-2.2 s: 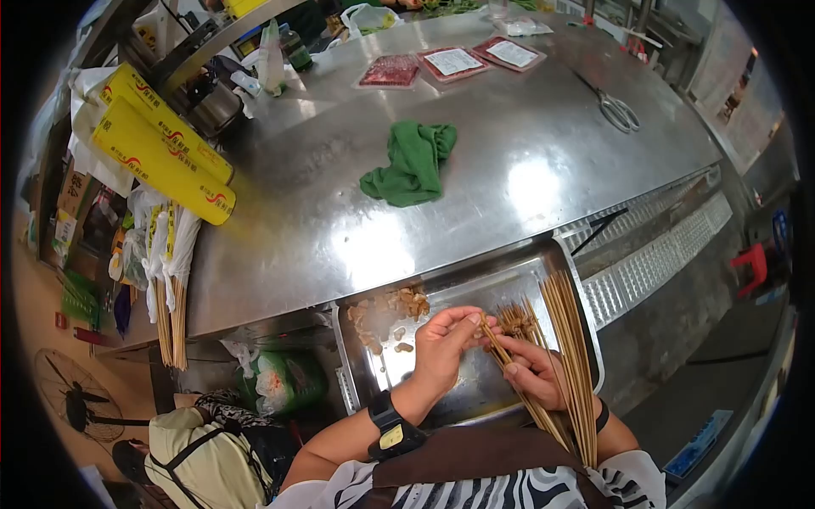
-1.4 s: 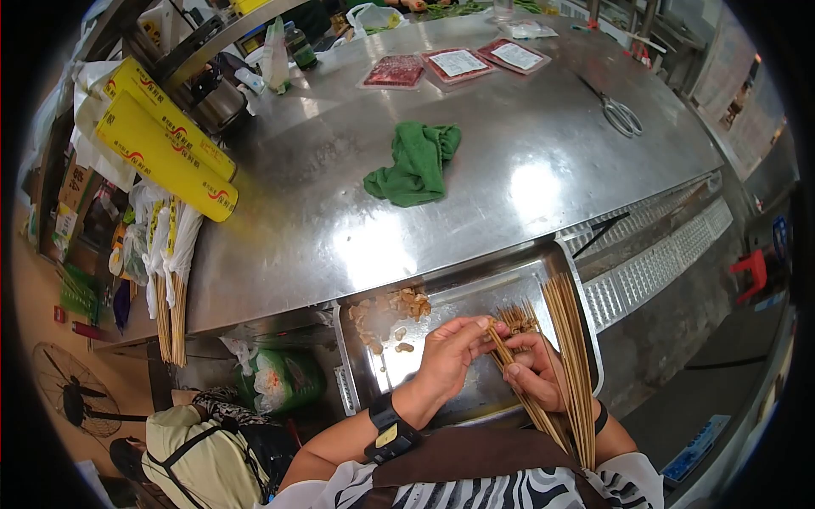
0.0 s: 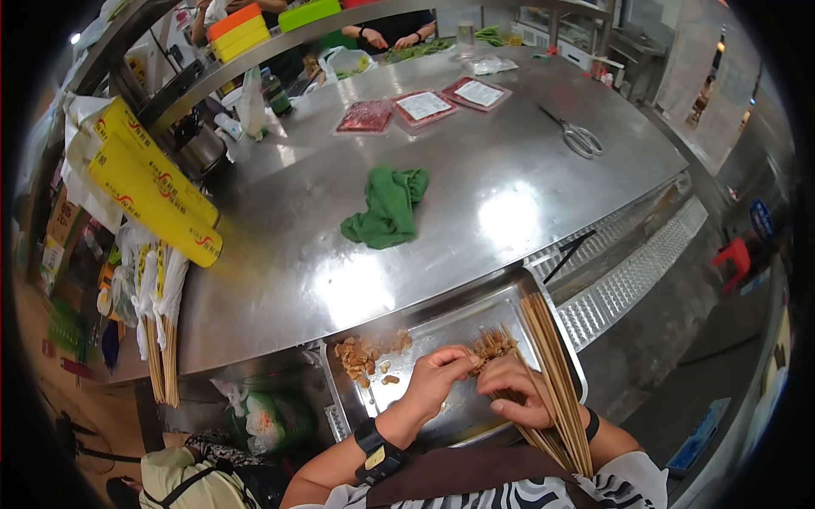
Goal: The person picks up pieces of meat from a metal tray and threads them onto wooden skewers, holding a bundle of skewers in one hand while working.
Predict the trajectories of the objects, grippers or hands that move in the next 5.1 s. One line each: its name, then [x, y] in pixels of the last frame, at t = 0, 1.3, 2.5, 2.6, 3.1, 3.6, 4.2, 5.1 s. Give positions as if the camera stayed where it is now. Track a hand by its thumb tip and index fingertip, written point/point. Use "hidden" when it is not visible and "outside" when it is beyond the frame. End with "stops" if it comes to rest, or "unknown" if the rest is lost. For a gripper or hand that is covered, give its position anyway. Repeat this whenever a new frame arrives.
piece of meat: hidden hidden hidden hidden hidden [370, 368] [421, 345] [450, 346]
left hand: [472, 359]/[474, 360] [468, 354]/[468, 334] [359, 387]/[356, 380] [356, 385]/[355, 378] [355, 385]/[357, 374] [363, 375]/[363, 368] [417, 349]/[420, 337] [441, 341]/[451, 339]
right hand: [496, 406]/[484, 395] [497, 371]/[481, 363] [484, 397]/[476, 365] [481, 401]/[474, 369] [486, 400]/[475, 370] [486, 400]/[474, 370] [489, 396]/[480, 367] [489, 392]/[477, 363]

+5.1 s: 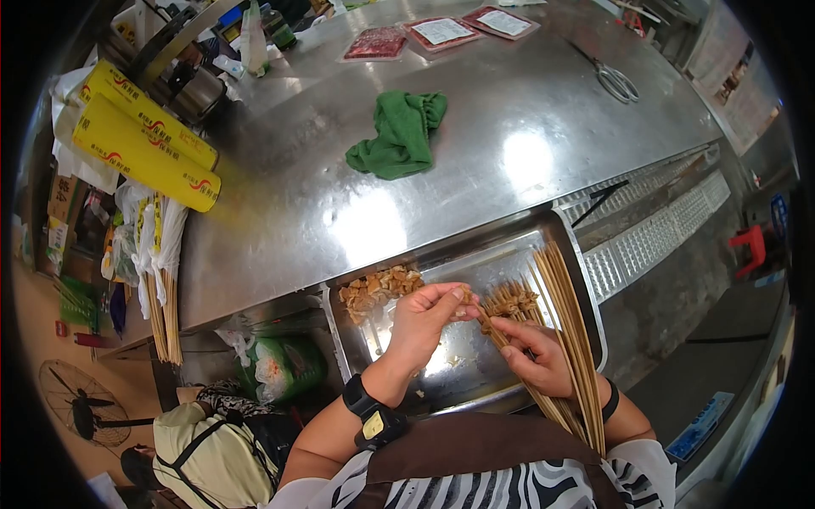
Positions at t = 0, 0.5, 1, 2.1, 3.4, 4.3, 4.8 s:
piece of meat: [467, 296] [460, 294] [459, 293] [466, 295] [462, 288] [479, 292] [480, 286]
left hand: [457, 290]/[468, 288] [456, 292]/[467, 287] [455, 291]/[465, 289] [459, 296]/[470, 293] [458, 286]/[469, 284] [474, 297]/[483, 287] [471, 290]/[485, 285]

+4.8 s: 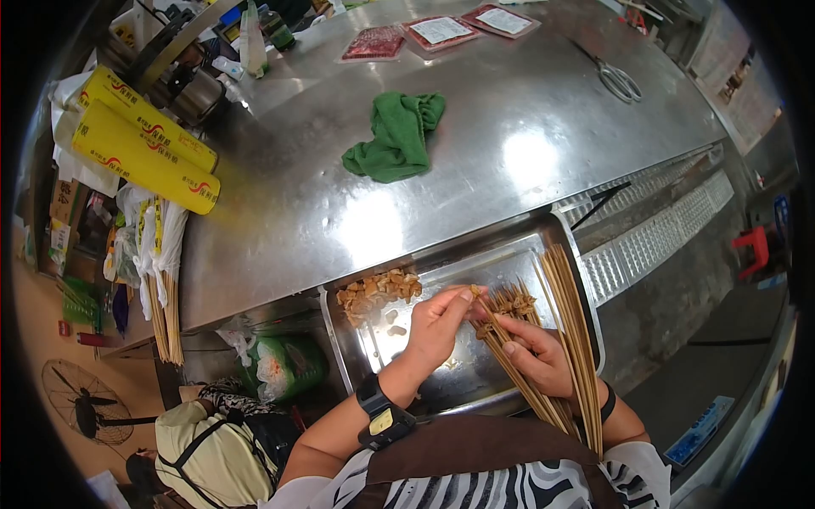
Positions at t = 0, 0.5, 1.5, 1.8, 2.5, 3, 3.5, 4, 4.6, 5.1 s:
bundle of wooden skewers: [578, 356] [579, 356] [580, 350] [583, 352] [581, 356] [581, 356] [577, 359] [580, 366] [563, 368] [560, 368]
piece of meat: [476, 291] [475, 293] [487, 305] [489, 303] [491, 307] [498, 320] [498, 329] [484, 327] hidden hidden
left hand: [467, 295]/[481, 289] [466, 293]/[474, 281] [471, 295]/[487, 294] [473, 293]/[485, 287] [476, 297]/[487, 292] [483, 308]/[500, 304] [491, 319]/[505, 317] [479, 319]/[486, 324] [510, 294]/[507, 263] [516, 289]/[509, 275]
right hand: [508, 350]/[496, 316] [509, 349]/[497, 316] [515, 352]/[501, 320] [518, 350]/[503, 320] [515, 355]/[502, 318] [516, 354]/[511, 325] [511, 355]/[512, 331] [505, 355]/[502, 329] [486, 373]/[475, 358] [486, 373]/[483, 364]

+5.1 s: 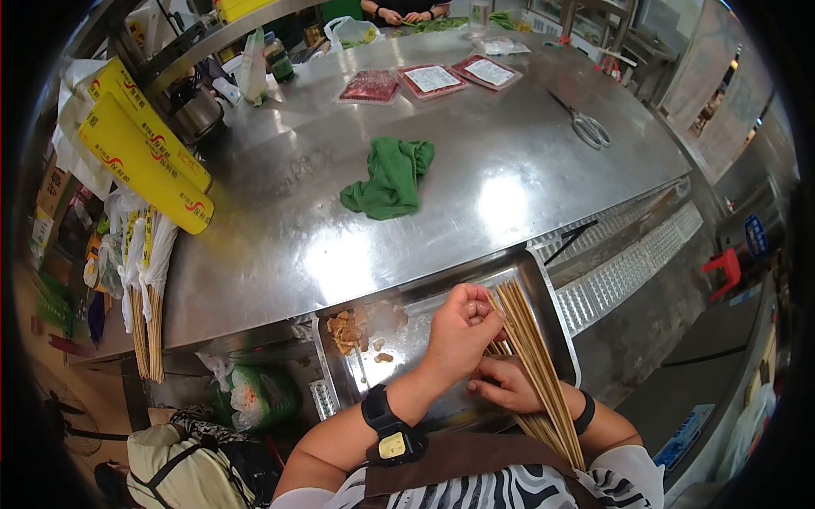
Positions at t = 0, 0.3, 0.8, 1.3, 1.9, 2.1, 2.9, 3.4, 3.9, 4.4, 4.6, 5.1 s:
piece of meat: hidden hidden hidden hidden hidden [383, 355] [420, 325] [440, 315] [448, 315] [451, 318] [451, 319] [457, 326]
left hand: [500, 311]/[494, 300] [466, 331]/[460, 314] [409, 332]/[406, 324] [350, 346]/[341, 317] [366, 354]/[367, 343] [385, 361]/[380, 352] [412, 330]/[414, 320] [435, 319]/[435, 308] [441, 318]/[442, 311] [443, 322]/[448, 312] [444, 324]/[449, 314] [454, 331]/[455, 321]
right hand: [474, 388]/[471, 381] [495, 358]/[478, 350] [487, 370]/[475, 341] stops

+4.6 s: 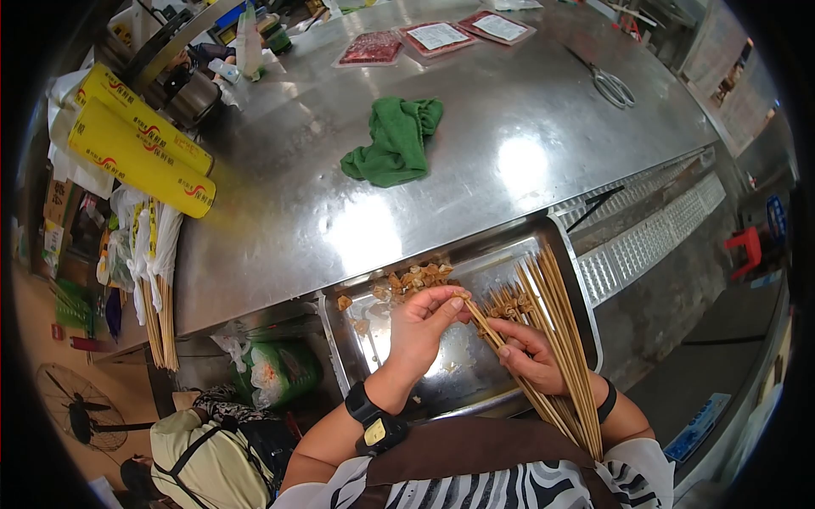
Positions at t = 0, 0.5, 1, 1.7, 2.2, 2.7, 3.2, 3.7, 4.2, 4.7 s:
piece of meat: [463, 296] [470, 304] [471, 301] [478, 307] [491, 321] hidden hidden hidden hidden hidden
left hand: [456, 303]/[461, 291] [467, 310]/[468, 299] [461, 294]/[467, 287] [464, 301]/[476, 297] [480, 315]/[492, 315] [481, 311]/[476, 298] [491, 302]/[483, 283] [475, 306]/[473, 291] [382, 334]/[377, 327] [393, 336]/[391, 327]
right hand: [503, 353]/[488, 323] [505, 354]/[490, 322] [504, 355]/[489, 322] [505, 351]/[490, 320] [508, 350]/[507, 335] [501, 380]/[487, 365] [501, 362]/[484, 353] [515, 347]/[496, 326] [508, 354]/[493, 321] [506, 354]/[494, 320]

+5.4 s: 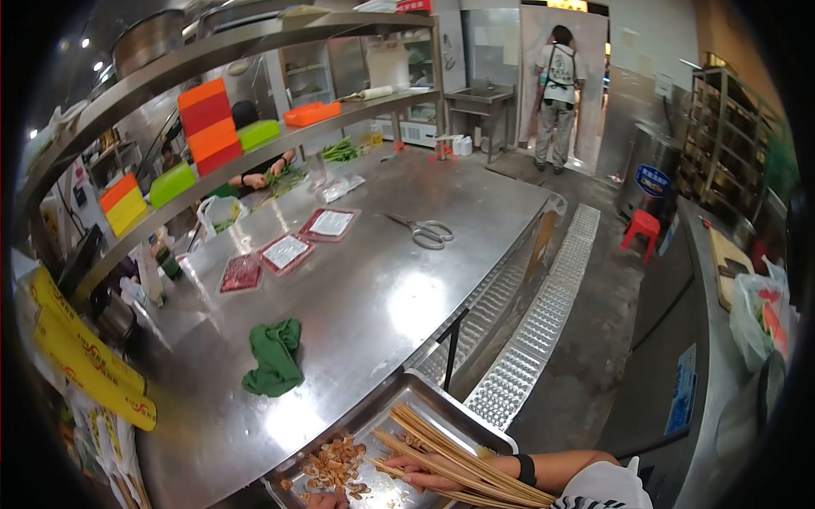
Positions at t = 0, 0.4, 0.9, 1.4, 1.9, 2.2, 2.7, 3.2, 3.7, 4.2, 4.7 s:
piece of meat: hidden [344, 466] [347, 453] [354, 457] [354, 458] [353, 457] [357, 458] [364, 455] [376, 459] [360, 457] [360, 455]
left hand: [344, 505]/[340, 499] [331, 465]/[335, 462] [341, 455]/[346, 449] [355, 462]/[353, 450] [353, 463]/[353, 453] [353, 463]/[352, 453] [356, 463]/[354, 453] [359, 459]/[363, 452] [373, 462]/[368, 455] [358, 456]/[359, 451] [355, 455]/[365, 450]

